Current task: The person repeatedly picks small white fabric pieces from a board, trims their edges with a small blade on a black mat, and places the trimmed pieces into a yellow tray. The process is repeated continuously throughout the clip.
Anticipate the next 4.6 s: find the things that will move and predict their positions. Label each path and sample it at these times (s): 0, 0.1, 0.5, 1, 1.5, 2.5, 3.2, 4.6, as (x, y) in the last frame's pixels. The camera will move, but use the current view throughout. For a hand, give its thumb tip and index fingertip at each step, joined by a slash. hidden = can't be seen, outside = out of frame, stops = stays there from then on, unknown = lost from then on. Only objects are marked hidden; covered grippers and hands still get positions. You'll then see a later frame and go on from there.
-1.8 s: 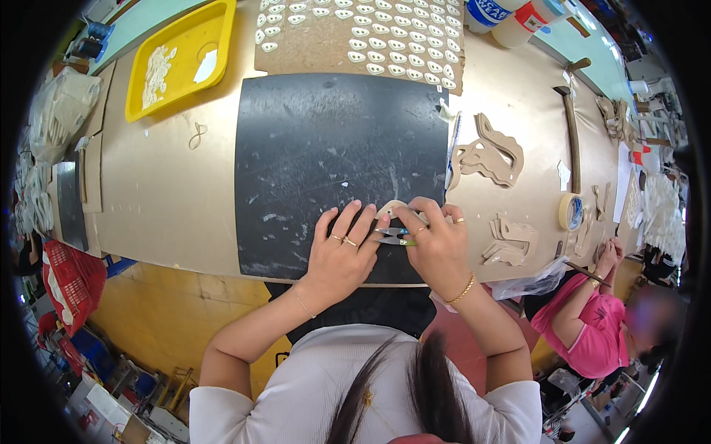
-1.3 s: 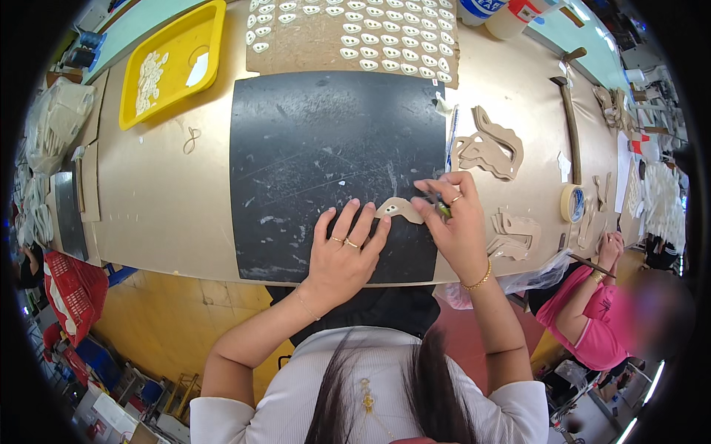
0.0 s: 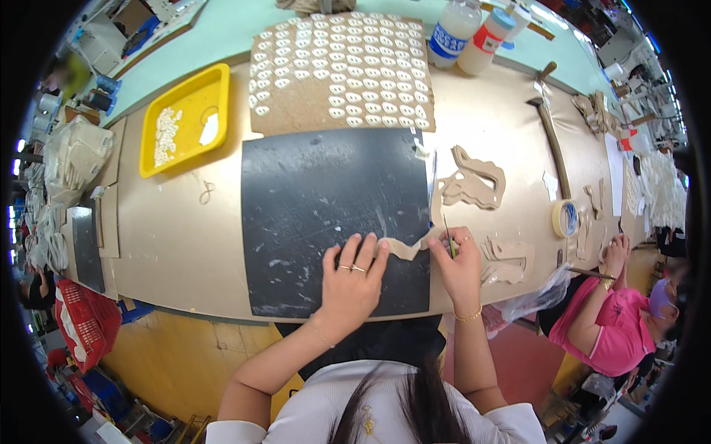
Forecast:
green and blue thread snips: (450, 241) (447, 239) (439, 241) (456, 264) (468, 263) (555, 247) (269, 93) (284, 100)
curved beige fabric piece: (409, 251) (409, 249) (415, 248) (427, 280) (440, 269) (504, 259) stops
left hand: (372, 273)/(383, 245) (376, 269)/(383, 245) (379, 277)/(384, 245) (383, 301)/(399, 281) (373, 293)/(391, 272) (369, 274)/(383, 246) (294, 144)/(281, 126) (294, 145)/(282, 128)
right hand: (429, 238)/(440, 239) (430, 238)/(439, 235) (425, 235)/(427, 229) (445, 261)/(447, 255) (463, 264)/(468, 251) (542, 237)/(544, 236) (276, 91)/(274, 87) (285, 101)/(297, 93)

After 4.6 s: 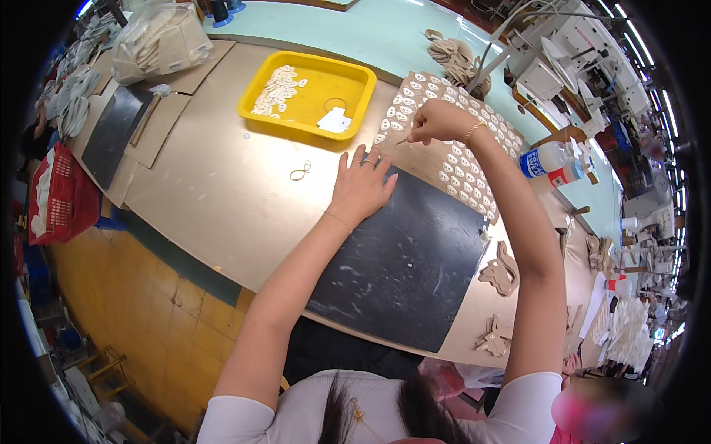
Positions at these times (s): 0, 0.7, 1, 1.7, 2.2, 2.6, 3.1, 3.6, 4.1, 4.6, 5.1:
green and blue thread snips: (408, 139) (387, 136) (402, 145) (440, 174) (437, 302) (435, 298) (433, 301) (495, 271) (501, 282) (446, 300) (441, 300)
small white eyelet patch: (379, 139) (381, 139) (393, 149) (426, 177) (430, 300) (429, 297) (428, 296) (424, 296) (426, 298) hidden hidden
curved beige fabric piece: (500, 270) (500, 270) (500, 270) (500, 270) (500, 270) (500, 270) (500, 270) (500, 264) (497, 268) (429, 300) (428, 300)
left hand: (392, 177)/(387, 157) (393, 176)/(388, 154) (395, 175)/(389, 156) (390, 175)/(380, 156) (392, 224)/(400, 210) (400, 306)/(419, 295) (401, 306)/(418, 297) (401, 307)/(417, 299) (398, 309)/(417, 301) (395, 319)/(411, 307) (396, 319)/(415, 304)
right hand: (409, 140)/(419, 140) (393, 136)/(395, 130) (385, 124)/(387, 122) (442, 180)/(450, 177) (437, 305)/(444, 307) (436, 301)/(440, 302) (436, 305)/(443, 304) (492, 270)/(497, 269) (493, 278)/(497, 272) (434, 297)/(436, 295) (430, 299)/(434, 296)

